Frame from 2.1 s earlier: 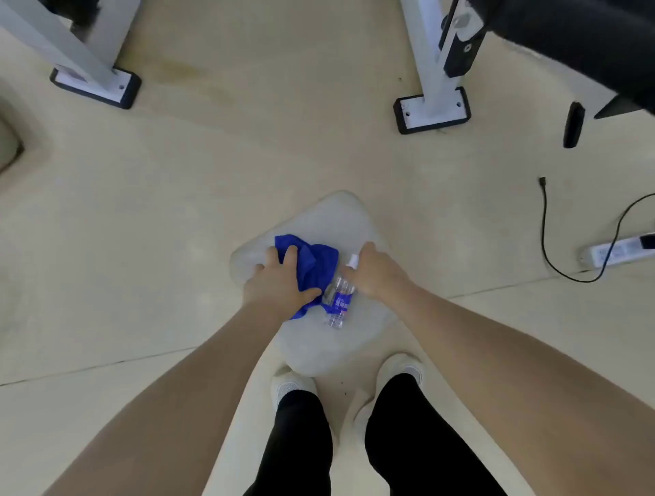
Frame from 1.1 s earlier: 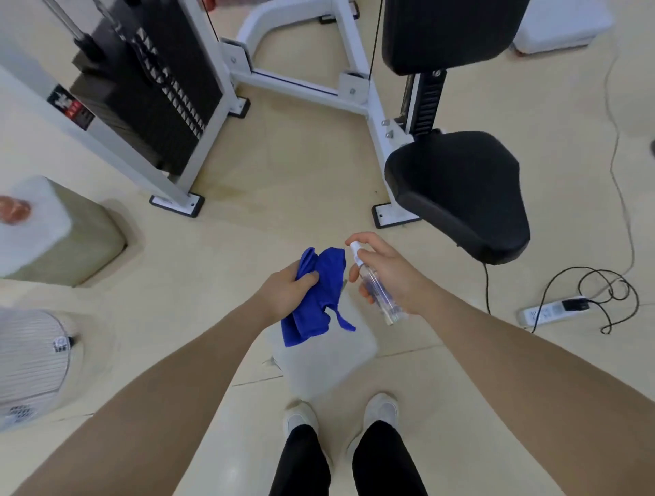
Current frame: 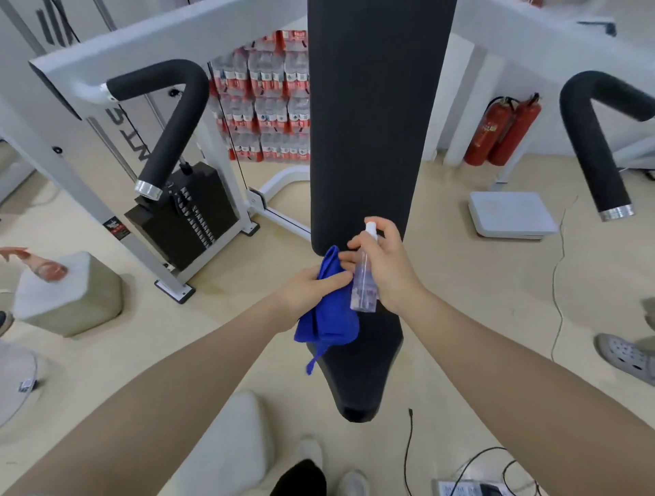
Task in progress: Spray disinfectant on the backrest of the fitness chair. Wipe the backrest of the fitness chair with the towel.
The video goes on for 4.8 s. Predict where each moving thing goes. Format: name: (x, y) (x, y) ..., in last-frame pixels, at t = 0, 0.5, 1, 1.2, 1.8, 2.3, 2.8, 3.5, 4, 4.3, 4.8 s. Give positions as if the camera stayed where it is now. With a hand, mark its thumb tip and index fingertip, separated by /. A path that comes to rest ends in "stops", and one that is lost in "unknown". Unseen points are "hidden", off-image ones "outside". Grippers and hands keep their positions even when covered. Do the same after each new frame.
blue towel: (329, 309) (327, 247) (339, 180) (347, 154) outside outside (339, 3) (363, 5) outside outside outside
small clear spray bottle: (365, 272) (355, 201) (387, 145) (387, 120) outside outside outside outside outside outside outside
left hand: (353, 275)/(348, 282) (353, 229)/(345, 221) (371, 155)/(351, 160) (354, 104)/(347, 127) outside outside outside outside outside outside outside
right hand: (358, 235)/(363, 221) (355, 181)/(366, 160) (393, 126)/(413, 112) (379, 95)/(393, 73) outside outside outside outside outside outside outside

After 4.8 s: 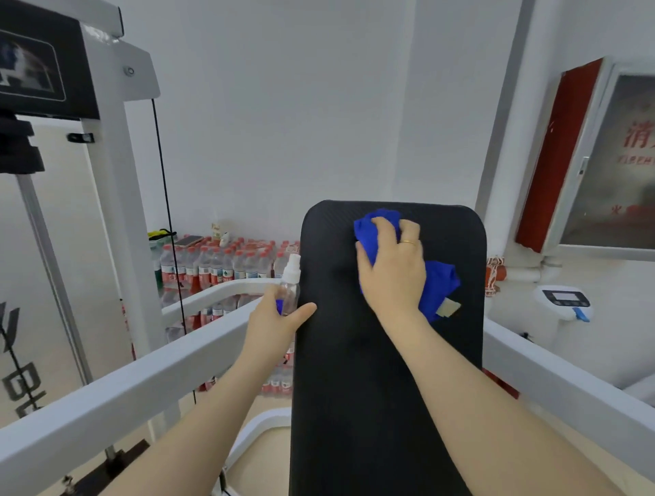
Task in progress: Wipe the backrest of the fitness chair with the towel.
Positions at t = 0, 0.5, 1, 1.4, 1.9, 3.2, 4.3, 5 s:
blue towel: (404, 264) (444, 243) (430, 240) (362, 252) (385, 257) (387, 277) (437, 305) (496, 269)
small clear spray bottle: (288, 292) (288, 287) (286, 292) (285, 292) (285, 293) (284, 305) (291, 304) (337, 311)
left hand: (313, 298)/(284, 281) (314, 298)/(284, 276) (308, 297)/(283, 280) (310, 301)/(303, 293) (311, 300)/(288, 286) (308, 303)/(292, 301) (310, 306)/(292, 298) (351, 319)/(330, 306)
right hand: (360, 249)/(377, 224) (420, 223)/(426, 198) (390, 213)/(400, 196) (306, 252)/(290, 232) (328, 242)/(335, 203) (338, 287)/(317, 254) (411, 309)/(384, 271) (456, 245)/(452, 220)

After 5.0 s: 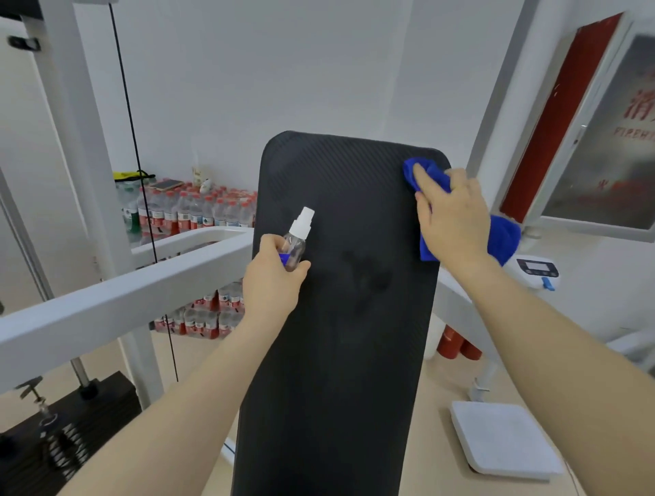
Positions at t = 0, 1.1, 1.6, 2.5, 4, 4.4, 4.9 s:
blue towel: (456, 217) (423, 215) (431, 211) (347, 245) (343, 300) (416, 319) (444, 339)
small clear spray bottle: (293, 248) (288, 249) (231, 245) (243, 275) (241, 320) (279, 369) (319, 351)
left hand: (307, 258)/(286, 243) (299, 264)/(280, 234) (255, 251)/(234, 228) (263, 276)/(255, 250) (260, 309)/(255, 273) (273, 380)/(310, 348) (332, 352)/(359, 320)
right hand: (421, 189)/(420, 163) (402, 169)/(413, 141) (417, 172)/(424, 148) (293, 228)/(286, 208) (297, 293)/(282, 259) (379, 303)/(376, 271) (417, 306)/(415, 274)

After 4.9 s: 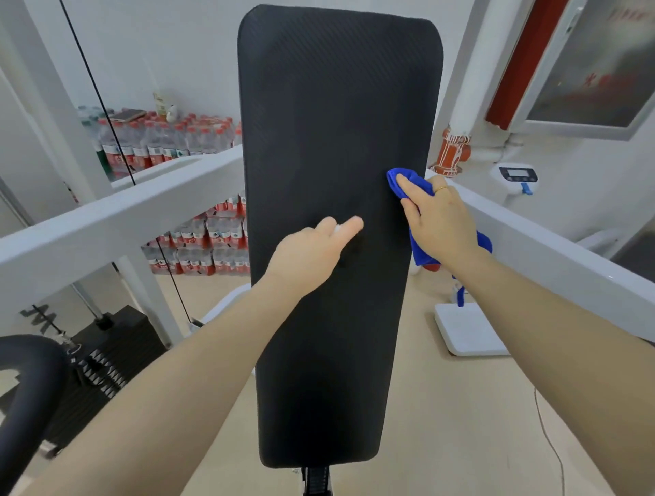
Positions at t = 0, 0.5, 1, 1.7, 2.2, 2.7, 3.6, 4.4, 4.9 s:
blue towel: (432, 222) (375, 228) (372, 194) (323, 201) (327, 218) (323, 230) (322, 223) (358, 210) (379, 221)
small clear spray bottle: (319, 243) (247, 254) (247, 258) (242, 260) (242, 260) (241, 262) (229, 271) (240, 282) (273, 279)
left hand: (331, 244)/(355, 212) (262, 244)/(231, 203) (266, 251)/(250, 227) (262, 251)/(244, 229) (262, 251)/(244, 229) (261, 252)/(246, 230) (243, 260)/(236, 244) (254, 271)/(249, 262) (288, 270)/(278, 251)
right hand: (408, 194)/(405, 165) (342, 218)/(351, 186) (346, 181)/(343, 140) (271, 197)/(254, 166) (275, 225)/(257, 203) (272, 243)/(259, 229) (272, 222)/(258, 202) (326, 192)/(305, 181) (347, 222)/(322, 208)

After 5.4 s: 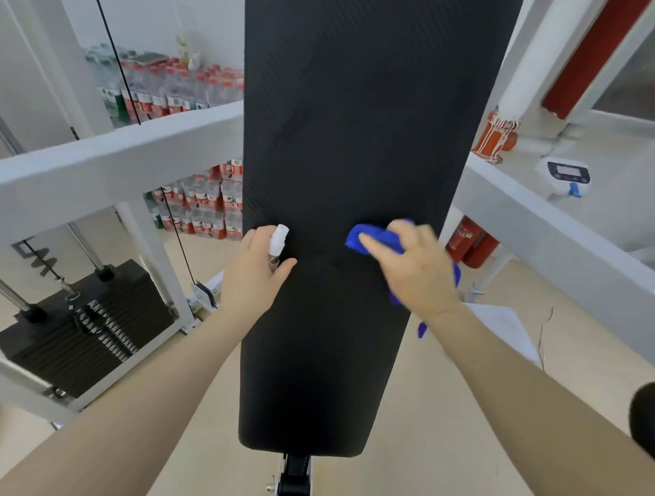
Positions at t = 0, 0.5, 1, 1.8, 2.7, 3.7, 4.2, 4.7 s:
blue towel: (399, 256) (398, 274) (342, 205) (348, 196) (348, 264) (374, 298) (398, 305) (397, 306)
small clear spray bottle: (273, 259) (273, 257) (236, 228) (221, 268) (224, 296) (269, 321) (303, 338) hidden
left hand: (293, 254)/(276, 225) (291, 254)/(278, 225) (256, 218)/(240, 189) (242, 256)/(235, 241) (237, 277)/(219, 242) (282, 320)/(275, 277) (308, 346)/(327, 314) (320, 357)/(328, 329)
right hand: (373, 249)/(374, 228) (366, 271)/(372, 264) (275, 197)/(283, 178) (289, 182)/(297, 178) (290, 267)/(293, 272) (352, 290)/(344, 270) (378, 309)/(378, 290) (378, 308)/(381, 287)

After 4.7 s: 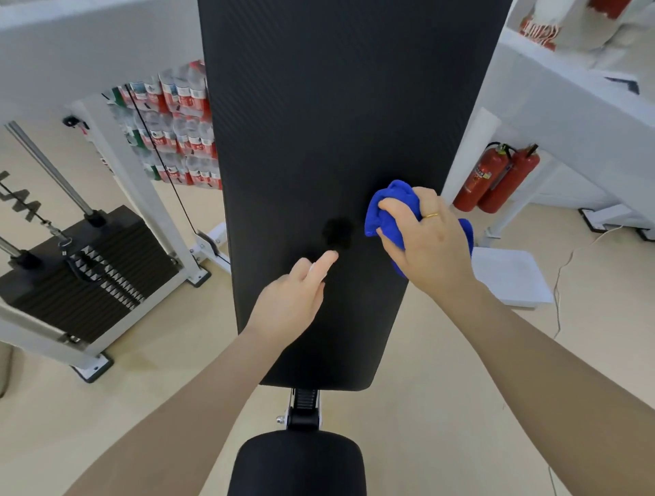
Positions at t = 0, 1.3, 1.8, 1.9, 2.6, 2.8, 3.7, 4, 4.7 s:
blue towel: (409, 223) (309, 193) (318, 185) (338, 180) (313, 257) (335, 231) (392, 294) (407, 225) (293, 300)
small clear spray bottle: hidden (207, 244) (201, 247) (206, 248) (223, 253) (245, 265) (297, 280) (256, 288) (202, 293)
left hand: (320, 287)/(328, 255) (226, 244)/(232, 200) (220, 248)/(226, 199) (221, 248)/(230, 198) (237, 254)/(235, 204) (255, 268)/(259, 226) (297, 283)/(305, 256) (264, 287)/(263, 258) (220, 291)/(220, 254)
right hand: (387, 226)/(391, 200) (289, 189)/(276, 154) (297, 191)/(287, 158) (322, 169)/(323, 137) (285, 255)/(268, 230) (320, 239)/(306, 215) (384, 313)/(370, 287) (384, 224)/(388, 194) (254, 300)/(237, 293)

